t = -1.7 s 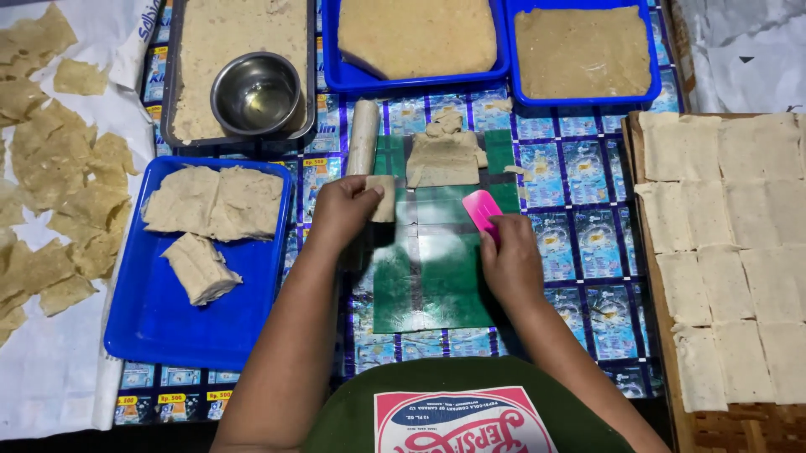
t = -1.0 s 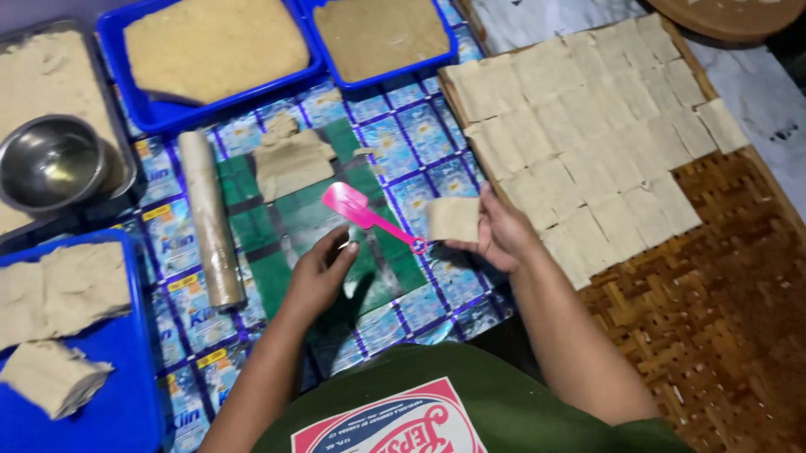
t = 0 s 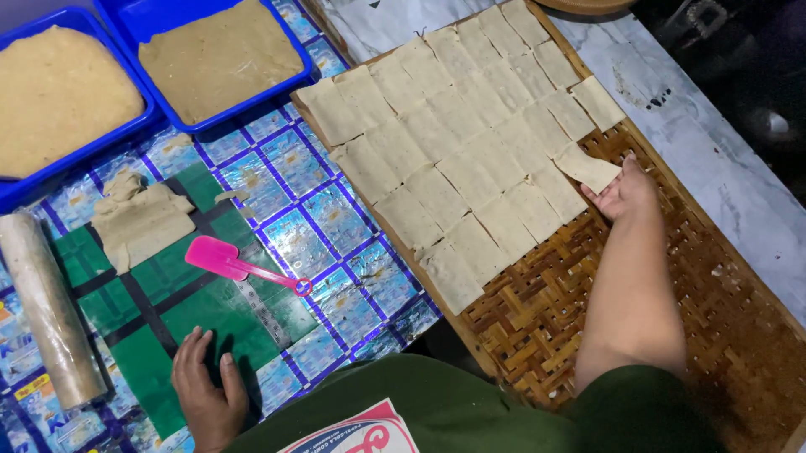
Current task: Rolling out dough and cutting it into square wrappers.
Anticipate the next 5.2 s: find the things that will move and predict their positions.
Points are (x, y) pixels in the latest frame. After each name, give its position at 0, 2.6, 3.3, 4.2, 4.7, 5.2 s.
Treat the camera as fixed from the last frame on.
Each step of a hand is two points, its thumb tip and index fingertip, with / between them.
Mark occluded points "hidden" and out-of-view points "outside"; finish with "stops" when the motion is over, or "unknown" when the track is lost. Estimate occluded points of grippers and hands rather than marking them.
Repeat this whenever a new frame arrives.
plastic-wrapped rolling pin: (50, 310) (50, 310) (40, 304) (76, 215) (88, 221) (103, 252)
pink plastic spatula: (244, 267) (244, 267) (314, 243) (348, 219) stops
cut dough wrapper: (587, 169) (530, 130) (530, 130) hidden hidden hidden
left hand: (230, 360)/(207, 335) (335, 222)/(319, 198) (99, 361)/(50, 342) (91, 215)/(90, 229) (99, 233)/(98, 245) (116, 254)/(94, 224)
right hand: (634, 156)/(605, 161) (581, 306)/(588, 287) (337, 269)/(332, 245) (186, 185)/(212, 187) (201, 195)/(221, 193) (205, 210)/(202, 180)

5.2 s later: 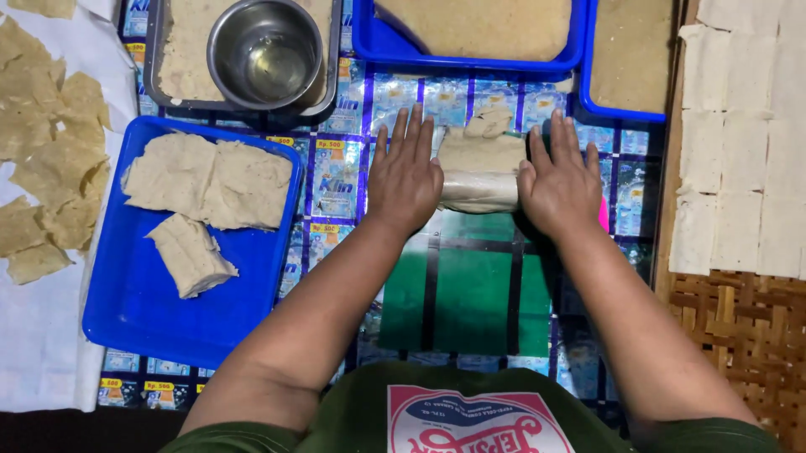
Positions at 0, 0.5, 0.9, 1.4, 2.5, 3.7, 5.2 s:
plastic-wrapped rolling pin: (480, 190) (474, 245) (464, 217) (497, 185) (497, 278) (480, 250) (465, 244)
left hand: (434, 161)/(429, 118) (433, 236)/(433, 200) (455, 205)/(456, 163) (511, 147)/(493, 94) (526, 228)/(551, 193) (432, 234)/(426, 202) (426, 260)/(420, 222)
right hand: (526, 163)/(536, 126) (517, 265)/(524, 228) (485, 251)/(539, 228) (535, 203)/(565, 171) (499, 318)/(522, 285) (507, 265)/(536, 221) (496, 270)/(525, 227)

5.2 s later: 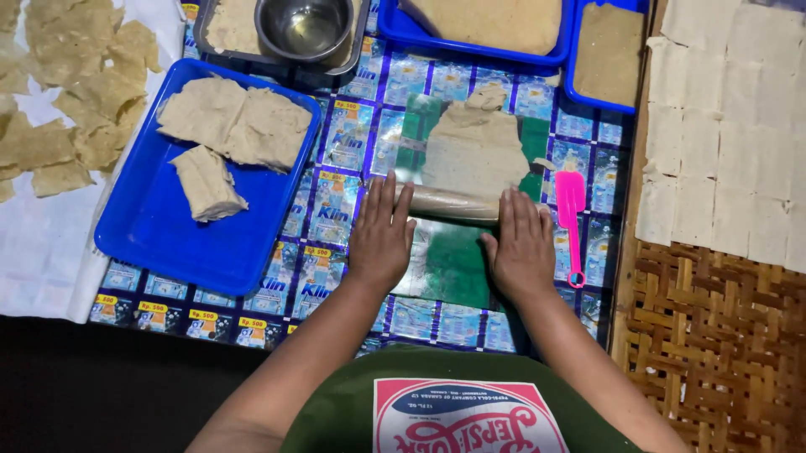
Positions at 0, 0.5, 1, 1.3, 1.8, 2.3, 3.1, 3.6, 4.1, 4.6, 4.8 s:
plastic-wrapped rolling pin: (451, 204) (456, 163) (459, 158) (454, 195) (428, 137) (377, 101) stops
pink plastic spatula: (573, 224) (573, 224) (573, 224) (573, 224) (579, 221) (515, 254) (515, 221) (540, 169) (589, 221) (509, 203) (473, 202)
left hand: (415, 220)/(411, 183) (424, 128)/(413, 100) (428, 129)/(422, 92) (415, 205)/(420, 172) (393, 210)/(368, 178) (379, 186)/(384, 161) stops
right hand: (479, 233)/(505, 191) (486, 134)/(505, 99) (487, 134)/(500, 104) (482, 213)/(496, 174) (560, 227)/(597, 229) (512, 257)/(519, 268) (512, 217)/(517, 230) (542, 179)/(548, 177) (578, 228)/(577, 220) (494, 208)/(497, 207) (464, 207)/(468, 202)

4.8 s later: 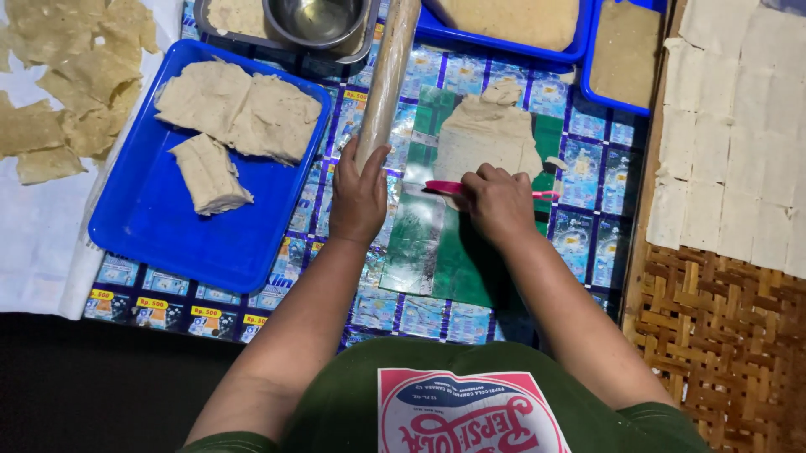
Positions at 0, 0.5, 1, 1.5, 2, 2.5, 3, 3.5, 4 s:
pink plastic spatula: (479, 191) (457, 254) (450, 202) (484, 156) (594, 189) (584, 164) (501, 142) (591, 232) (576, 198)
right hand: (466, 196)/(470, 192) (455, 251)/(466, 249) (451, 196)/(460, 198) (487, 165)/(495, 159) (574, 184)/(573, 188) (560, 165)/(566, 171) (481, 144)/(486, 148) (559, 216)/(551, 205) (538, 181)/(528, 176)

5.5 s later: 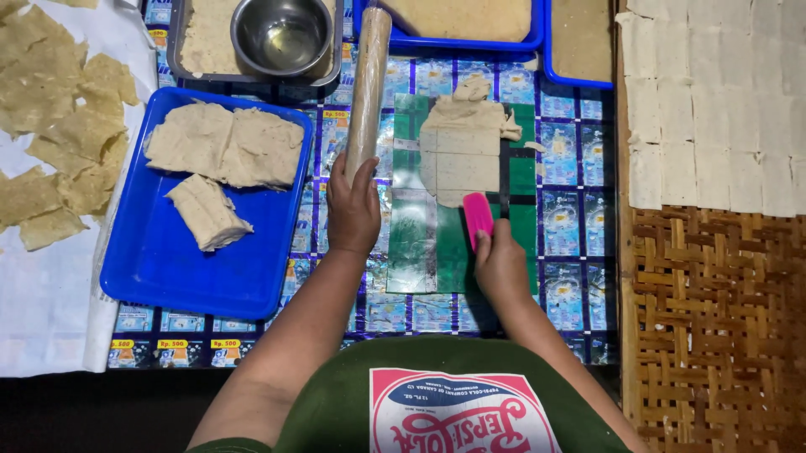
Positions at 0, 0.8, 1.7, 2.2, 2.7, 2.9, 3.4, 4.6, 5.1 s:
pink plastic spatula: (482, 237) (478, 241) (438, 233) (453, 231) (474, 203) (474, 139) (468, 174) (521, 211) (505, 207)
left hand: (373, 180)/(379, 157) (374, 180)/(380, 157) (373, 180)/(379, 158) (373, 180)/(378, 159) (374, 182)/(379, 160) (372, 182)/(377, 159) (370, 179)/(376, 156) (384, 187)/(385, 164) (462, 162)/(471, 170)
right hand: (485, 232)/(494, 236) (474, 230)/(479, 233) (437, 235)/(443, 230) (446, 239)/(430, 219) (462, 199)/(453, 197) (477, 144)/(467, 134) (459, 174)/(444, 170) (513, 208)/(517, 216) (498, 205)/(503, 212)

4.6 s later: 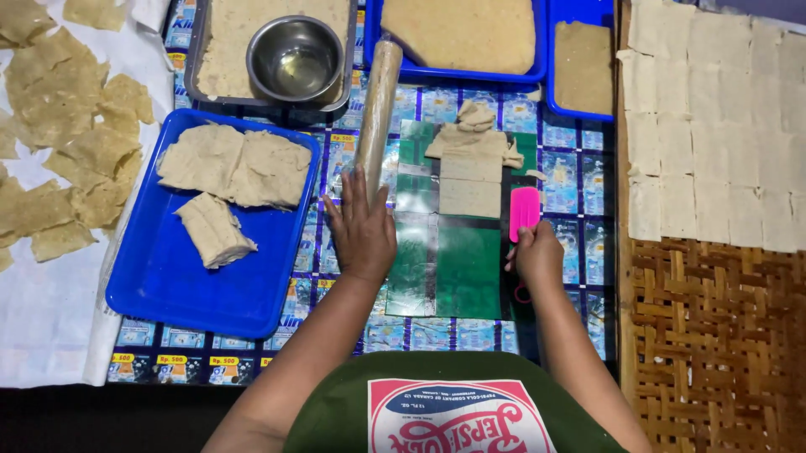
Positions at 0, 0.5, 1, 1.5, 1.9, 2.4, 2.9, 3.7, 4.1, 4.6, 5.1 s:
pink plastic spatula: (523, 234) (507, 230) (484, 230) (517, 240) (515, 230) (515, 230) (515, 230) (515, 230) (515, 230) (522, 230) (533, 194)
cut dough wrapper: (470, 199) (484, 201) (463, 200) (455, 192) (533, 256) outside outside outside outside stops
left hand: (389, 208)/(390, 186) (465, 185)/(474, 193) (463, 189)/(451, 189) (453, 183)/(456, 177) (506, 240)/(497, 222) (475, 298)/(475, 262) (442, 291)/(422, 252) (453, 289)/(436, 250) (482, 288)/(467, 245) (451, 253)/(436, 217) (411, 223)/(386, 190)
right hand: (514, 231)/(518, 238) (500, 227)/(505, 234) (483, 239)/(492, 241) (504, 217)/(482, 215) (604, 246)/(551, 241) outside outside outside outside (526, 254)/(531, 232) (529, 199)/(525, 203)

